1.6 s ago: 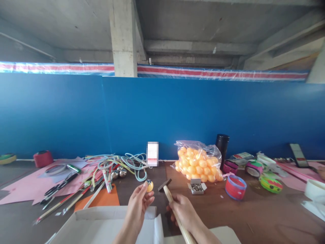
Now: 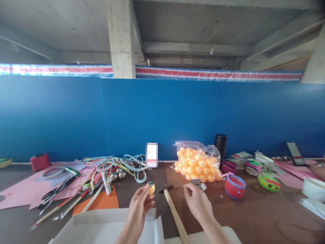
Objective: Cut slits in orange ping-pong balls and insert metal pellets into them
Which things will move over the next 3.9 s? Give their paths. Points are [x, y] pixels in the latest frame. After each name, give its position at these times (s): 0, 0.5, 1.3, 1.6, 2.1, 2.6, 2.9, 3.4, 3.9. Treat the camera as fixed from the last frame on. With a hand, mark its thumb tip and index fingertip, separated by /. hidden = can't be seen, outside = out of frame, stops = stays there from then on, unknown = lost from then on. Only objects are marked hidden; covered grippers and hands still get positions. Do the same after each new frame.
right hand: [188, 190]/[184, 189] [191, 188]/[190, 187] [195, 194]/[193, 194] [194, 194]/[194, 196] [195, 188]/[193, 193] [195, 190]/[195, 194] [196, 190]/[195, 194] [196, 189]/[195, 193] [194, 184]/[192, 184]

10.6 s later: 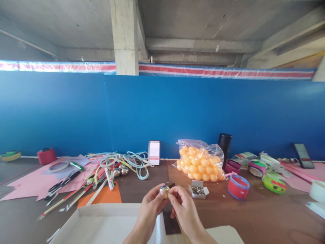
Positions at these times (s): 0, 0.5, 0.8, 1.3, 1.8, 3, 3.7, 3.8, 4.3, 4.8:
orange ping-pong ball with metal studs: [165, 192] [164, 191] [164, 191] [165, 192] [165, 192] [165, 192] [158, 187] [156, 186] [147, 185] [146, 184]
small wooden-handled hammer: [172, 198] [172, 198] [172, 198] [172, 198] [172, 198] [172, 198] [173, 204] [173, 203] [167, 192] [166, 194]
left hand: [164, 190]/[166, 186] [164, 190]/[165, 185] [164, 190]/[165, 185] [165, 191]/[166, 186] [165, 191]/[166, 186] [165, 190]/[168, 186] [155, 186]/[157, 184] [155, 185]/[155, 183] [146, 182]/[145, 180] [145, 182]/[144, 181]
right hand: [169, 193]/[169, 196] [170, 192]/[170, 197] [169, 193]/[170, 199] [171, 192]/[172, 199] [171, 192]/[173, 199] [172, 189]/[171, 194] [177, 215]/[177, 213] [176, 210]/[175, 210] [170, 201]/[168, 194] [169, 205]/[166, 198]

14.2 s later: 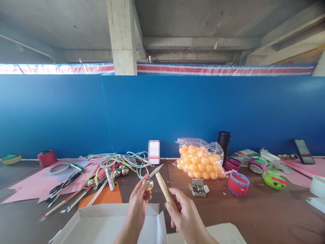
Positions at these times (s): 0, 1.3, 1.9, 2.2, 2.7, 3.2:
small wooden-handled hammer: [167, 193] [165, 195] [163, 196] [163, 195] [163, 198] [173, 198]
left hand: [146, 182]/[146, 176] [146, 181]/[146, 176] [145, 181]/[144, 176] [144, 181]/[143, 178] [141, 182]/[142, 182] [142, 181]/[144, 183]
right hand: [168, 202]/[165, 195] [169, 203]/[165, 194] [169, 207]/[164, 196] [169, 207]/[163, 196] [169, 208]/[163, 197] [176, 203]/[171, 198]

